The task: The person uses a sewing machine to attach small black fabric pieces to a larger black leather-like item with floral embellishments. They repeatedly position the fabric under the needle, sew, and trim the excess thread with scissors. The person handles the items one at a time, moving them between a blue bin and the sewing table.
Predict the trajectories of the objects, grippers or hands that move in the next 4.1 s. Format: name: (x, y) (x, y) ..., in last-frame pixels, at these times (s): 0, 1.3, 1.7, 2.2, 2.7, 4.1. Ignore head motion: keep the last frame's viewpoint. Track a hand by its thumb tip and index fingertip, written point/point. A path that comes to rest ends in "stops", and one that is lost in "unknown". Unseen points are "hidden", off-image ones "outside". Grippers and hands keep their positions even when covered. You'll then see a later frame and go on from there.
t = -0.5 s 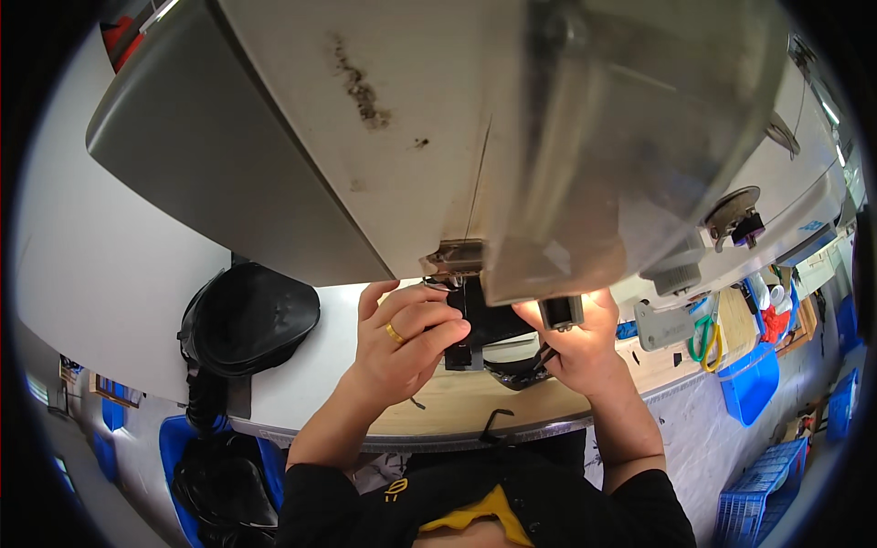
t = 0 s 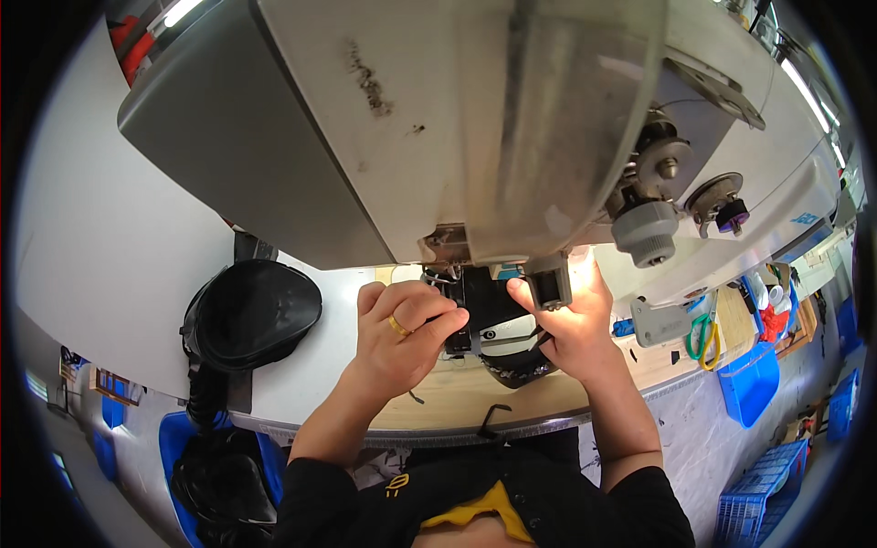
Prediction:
black leather piece with floral embellishments: (502, 329) (504, 334) (503, 339) (502, 340) (500, 338) (448, 315)
small black thread snips: (544, 338) (530, 298) (530, 298) (533, 298) (529, 288) (495, 328)
left hand: (444, 322)/(461, 314) (460, 313)/(458, 310) (453, 304)/(458, 300) (453, 301)/(456, 295) (454, 300)/(457, 286) (415, 274)/(411, 264)
right hand: (539, 312)/(514, 282) (537, 291)/(518, 267) (535, 296)/(517, 268) (537, 298)/(518, 266) (536, 284)/(518, 260) (494, 315)/(474, 275)

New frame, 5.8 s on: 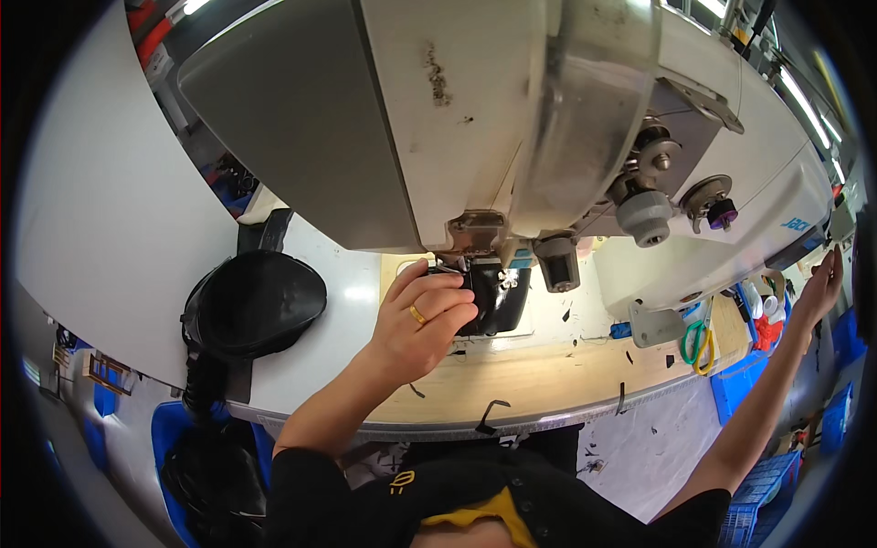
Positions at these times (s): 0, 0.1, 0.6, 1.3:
small black thread snips: hidden (797, 267) (740, 286) (513, 330)
right hand: (818, 249)/(816, 240) (823, 232)/(810, 227) (828, 239)/(829, 225) (515, 306)/(498, 282)

